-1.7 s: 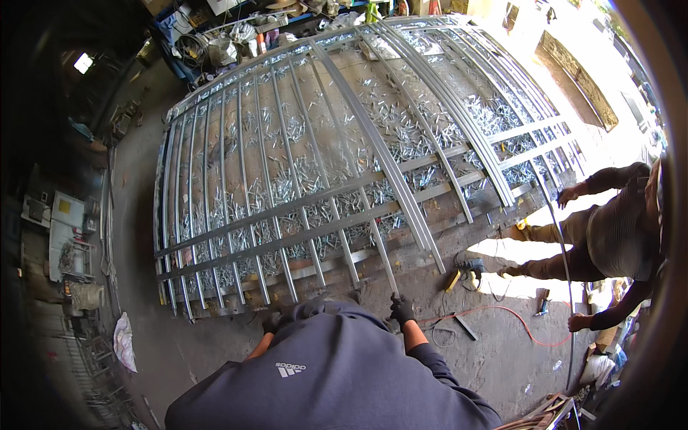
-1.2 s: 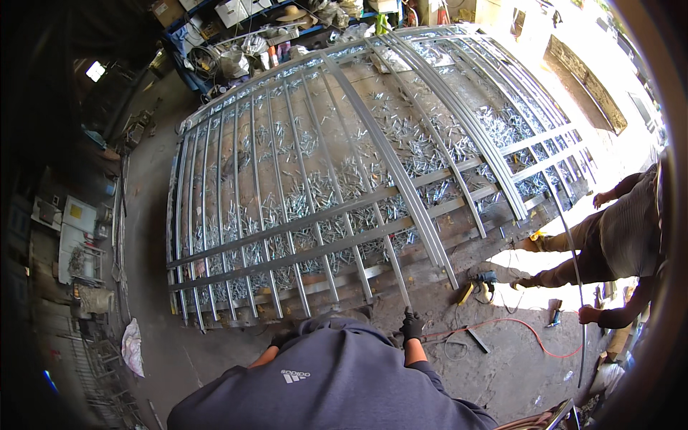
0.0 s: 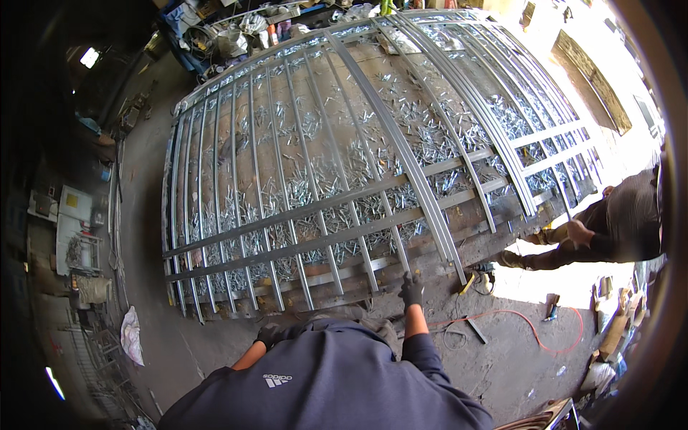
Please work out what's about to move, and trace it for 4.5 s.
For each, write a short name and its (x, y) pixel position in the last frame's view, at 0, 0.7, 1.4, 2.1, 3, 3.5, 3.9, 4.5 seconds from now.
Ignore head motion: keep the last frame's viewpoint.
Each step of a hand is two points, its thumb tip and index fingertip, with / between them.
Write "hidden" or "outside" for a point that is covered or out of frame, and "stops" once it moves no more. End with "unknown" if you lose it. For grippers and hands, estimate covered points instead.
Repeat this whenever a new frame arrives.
square steel tube: (396, 138) (389, 150) (431, 199) (450, 309) (454, 340) (442, 324) (440, 319) (448, 322)
left hand: (281, 333)/(281, 327) (300, 324)/(302, 326) (384, 309)/(384, 309) (435, 272)/(447, 277) (438, 268)/(442, 271) (366, 305)/(363, 307) (359, 308)/(357, 309) (364, 295)/(362, 297)
right hand: (406, 273)/(405, 278) (427, 255)/(431, 255) (461, 310)/(452, 317) (464, 392)/(466, 392) (462, 416)/(458, 423) (452, 398)/(448, 402) (448, 399)/(446, 401) (457, 393)/(453, 400)

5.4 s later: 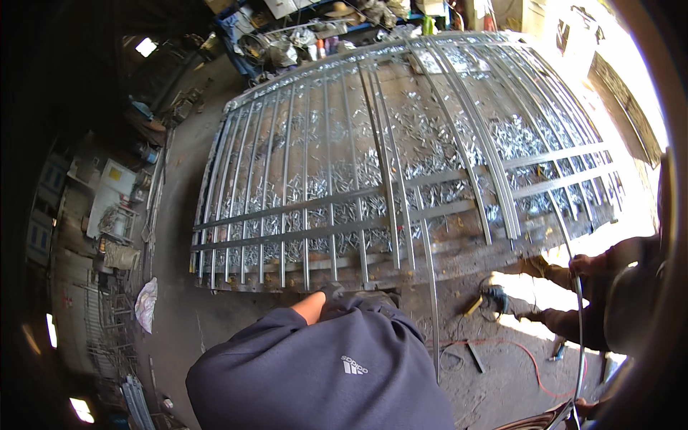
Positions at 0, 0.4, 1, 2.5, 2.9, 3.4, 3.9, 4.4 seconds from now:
square steel tube: (432, 282) (423, 230) (417, 197) (410, 166) (408, 177) stops
square steel tube: (456, 134) (456, 134) (456, 134) (456, 134) (460, 138) (476, 184) (486, 295) (485, 342)
left hand: (346, 304)/(341, 299) (337, 306)/(333, 301) (329, 312)/(325, 307) (327, 305)/(325, 299) (328, 293)/(331, 299) (362, 287)/(364, 289) (454, 279)/(455, 286) (463, 274)/(465, 281)
right hand: (434, 379)/(432, 384) (425, 318)/(435, 309) (431, 322)/(430, 323) (432, 268)/(433, 273) (480, 232)/(485, 232) (469, 281)/(470, 284) (454, 402)/(452, 406) (446, 427)/outside

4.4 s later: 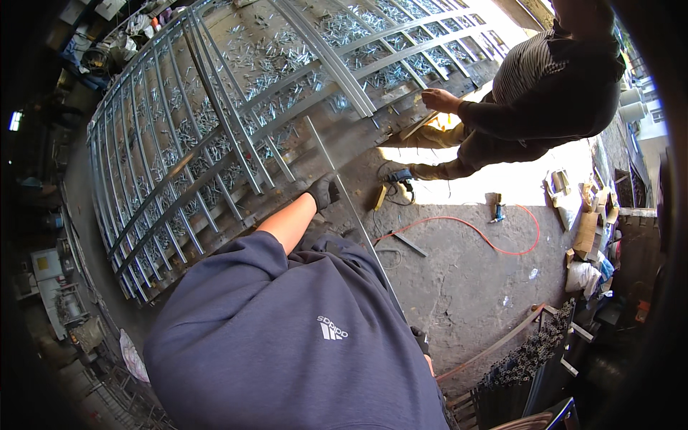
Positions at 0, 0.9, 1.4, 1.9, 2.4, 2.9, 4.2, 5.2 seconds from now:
square steel tube: (363, 231) (347, 204) (340, 183) (301, 127) (299, 123) (277, 91) stops
square steel tube: (320, 54) (320, 54) (320, 54) (320, 54) (320, 54) (320, 54) (309, 42) (317, 71)
left hand: (333, 171)/(338, 176) (283, 209)/(283, 208) (257, 254)/(255, 251) (251, 247)/(248, 248) (249, 253)/(246, 251) (241, 244)/(238, 245) (248, 249)/(248, 250) (272, 243)/(275, 246)
right hand: (406, 327)/(406, 333) (402, 294)/(400, 304) (405, 280)/(403, 288) (355, 219)/(354, 209) (366, 234)/(368, 238) (341, 191)/(340, 192) (349, 114)/(358, 106) (362, 149)/(358, 160)

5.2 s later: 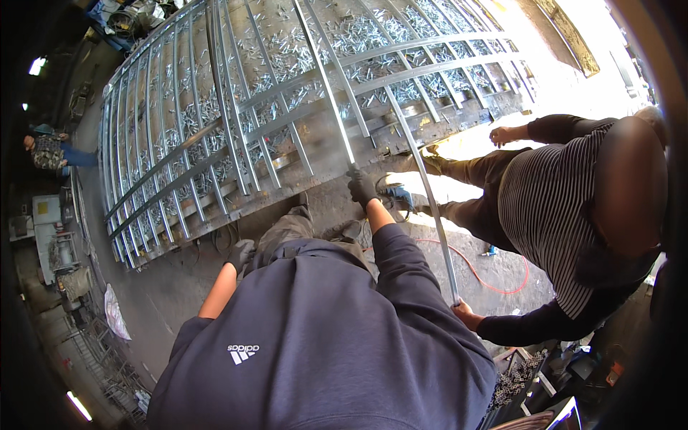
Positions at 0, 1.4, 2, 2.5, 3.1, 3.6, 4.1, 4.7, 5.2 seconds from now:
square steel tube: (324, 77) (361, 215) (355, 192) (347, 163) (336, 141) (319, 98) (308, 72) (310, 79) (310, 79)
square steel tube: (337, 64) (337, 64) (337, 64) (337, 64) (337, 64) (337, 64) (337, 64) (337, 64) (331, 41)
left hand: (251, 241)/(255, 244) (345, 160)/(347, 162) (299, 185)/(302, 191) (259, 255)/(256, 254) (240, 225)/(243, 229) (249, 243)/(245, 241) (245, 241)/(243, 240) (251, 248)/(250, 242) (249, 261)/(245, 253)
right hand: (353, 167)/(348, 177) (398, 329)/(396, 332) (388, 282)/(385, 288) (392, 276)/(387, 282) (355, 152)/(357, 143) (363, 205)/(365, 208) (353, 171)/(350, 178) (368, 136)/(378, 128) (371, 128)/(367, 133)

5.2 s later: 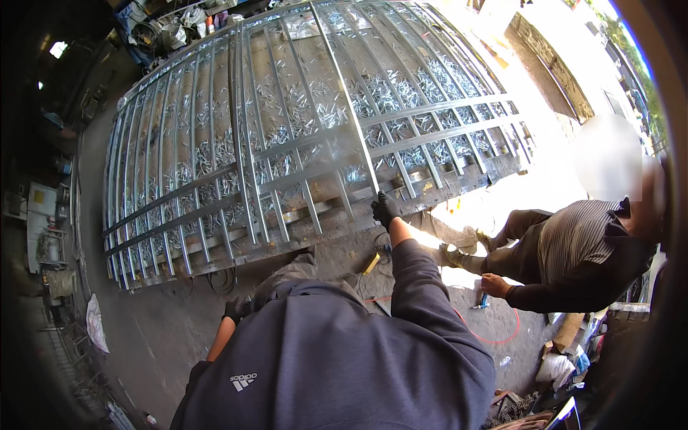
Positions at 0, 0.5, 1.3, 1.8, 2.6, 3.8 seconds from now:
square steel tube: (348, 102) (378, 157) (391, 251) (391, 251) (397, 248) (354, 130)
left hand: (250, 305)/(247, 297) (264, 297)/(263, 292) (376, 228)/(377, 233) (378, 213)/(382, 217) (252, 264)/(256, 270) (269, 217)/(242, 203)
right hand: (378, 191)/(374, 196) (398, 262)/(394, 270) (391, 356)/(387, 359) (407, 378)/(403, 381) (413, 329)/(409, 330) (394, 243)/(396, 250)

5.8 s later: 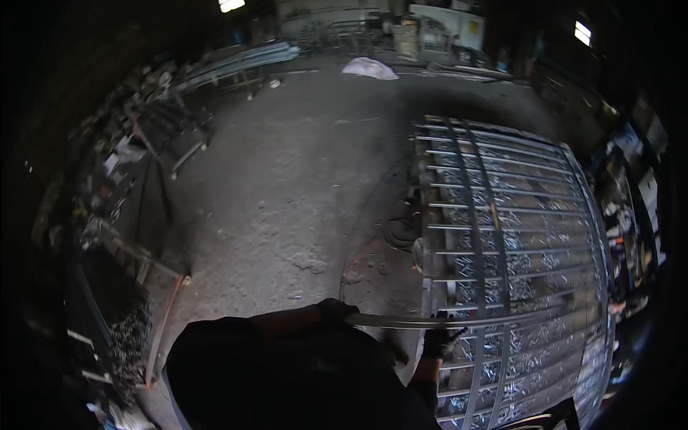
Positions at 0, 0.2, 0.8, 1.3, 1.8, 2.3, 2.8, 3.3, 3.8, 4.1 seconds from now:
pair of steel tubes: (473, 321) (400, 320) (279, 231) (162, 197) (94, 238) (100, 265) hidden hidden hidden hidden
left hand: (350, 321)/(358, 311) (301, 311)/(307, 303) (241, 289)/(241, 281) (203, 298)/(201, 301) (142, 305)/(143, 313) (137, 299)/(139, 307) (135, 288)/(134, 294) (213, 240)/(216, 241) (248, 209)/(249, 211) (281, 186)/(282, 189)
right hand: (461, 331)/(452, 320) (431, 312)/(420, 318) (328, 241)/(326, 247) (197, 207)/(201, 209) (126, 238)/(129, 238) (229, 229)/(226, 232) (230, 259)/(229, 262) (279, 287)/(279, 288) (310, 253)/(325, 259) (346, 250)/(360, 263)

